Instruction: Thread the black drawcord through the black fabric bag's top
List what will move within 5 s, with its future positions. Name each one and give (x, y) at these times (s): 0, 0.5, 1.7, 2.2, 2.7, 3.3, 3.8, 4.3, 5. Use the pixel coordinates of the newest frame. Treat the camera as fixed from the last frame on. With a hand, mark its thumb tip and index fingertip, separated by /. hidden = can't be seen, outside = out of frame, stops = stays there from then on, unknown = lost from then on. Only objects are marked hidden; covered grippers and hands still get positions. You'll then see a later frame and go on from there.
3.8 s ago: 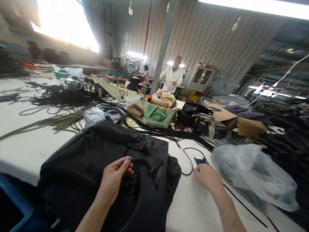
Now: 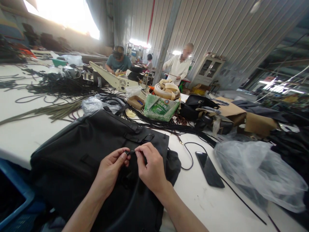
black drawcord: (131, 152) (130, 153) (131, 155) (130, 154) (129, 155) (130, 157) (128, 156) (126, 155) (125, 154)
right hand: (139, 152)/(135, 154) (136, 154)/(132, 157) (134, 157)/(131, 160) (134, 156)/(130, 155) (134, 158)/(130, 160) (134, 160)/(131, 162) (134, 158)/(130, 159) (133, 157)/(129, 159) (137, 157)/(132, 157)

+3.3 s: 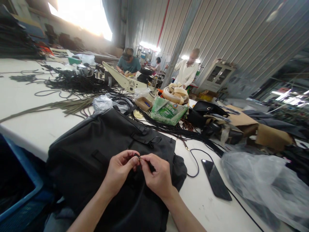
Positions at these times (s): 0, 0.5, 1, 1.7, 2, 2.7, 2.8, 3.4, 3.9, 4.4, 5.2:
black drawcord: (139, 157) (138, 157) (136, 155) (134, 154) (134, 152) (135, 154) (135, 153) (138, 156) (138, 155) (137, 154) (138, 157)
left hand: (140, 157)/(139, 155) (139, 159)/(140, 156) (138, 157)/(140, 156) (135, 153)/(135, 151) (134, 153)/(135, 152) (135, 153)/(136, 152) (135, 153)/(136, 152) (138, 154)/(138, 154) stops

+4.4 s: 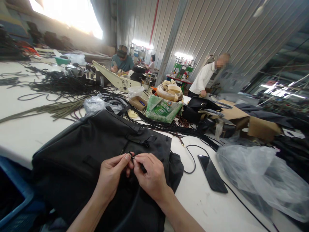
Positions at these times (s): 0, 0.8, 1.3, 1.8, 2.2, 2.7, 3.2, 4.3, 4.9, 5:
black drawcord: (131, 157) (132, 159) (130, 157) (130, 158) (135, 158) (141, 160) (140, 161) (128, 153) (133, 155) (133, 156)
thin metal threading needle: (133, 157) (134, 159) (133, 159) (132, 159) (141, 153) (179, 144) (200, 168) hidden hidden hidden
left hand: (131, 156)/(133, 162) (131, 156)/(133, 156) (133, 159)/(133, 156) (131, 160)/(131, 157) (130, 158)/(130, 156) (133, 162)/(130, 156) (132, 162)/(128, 155) (128, 157)/(130, 150) (131, 159)/(131, 157) (131, 159)/(131, 157)
right hand: (137, 162)/(134, 164) (137, 162)/(135, 164) (137, 163)/(134, 164) (137, 162)/(133, 163) (147, 153)/(142, 155) (184, 151)/(181, 152) (205, 171)/(202, 172) (132, 159)/(123, 155) (139, 156)/(132, 153) (139, 156)/(132, 153)

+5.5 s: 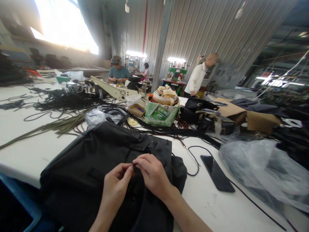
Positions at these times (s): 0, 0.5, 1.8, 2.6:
left hand: (135, 168)/(135, 169) (129, 170)/(129, 177) (121, 160)/(118, 159) (122, 162)/(121, 162)
right hand: (139, 163)/(132, 164) (138, 166)/(133, 166) (142, 169)/(138, 167) (140, 175)/(139, 168)

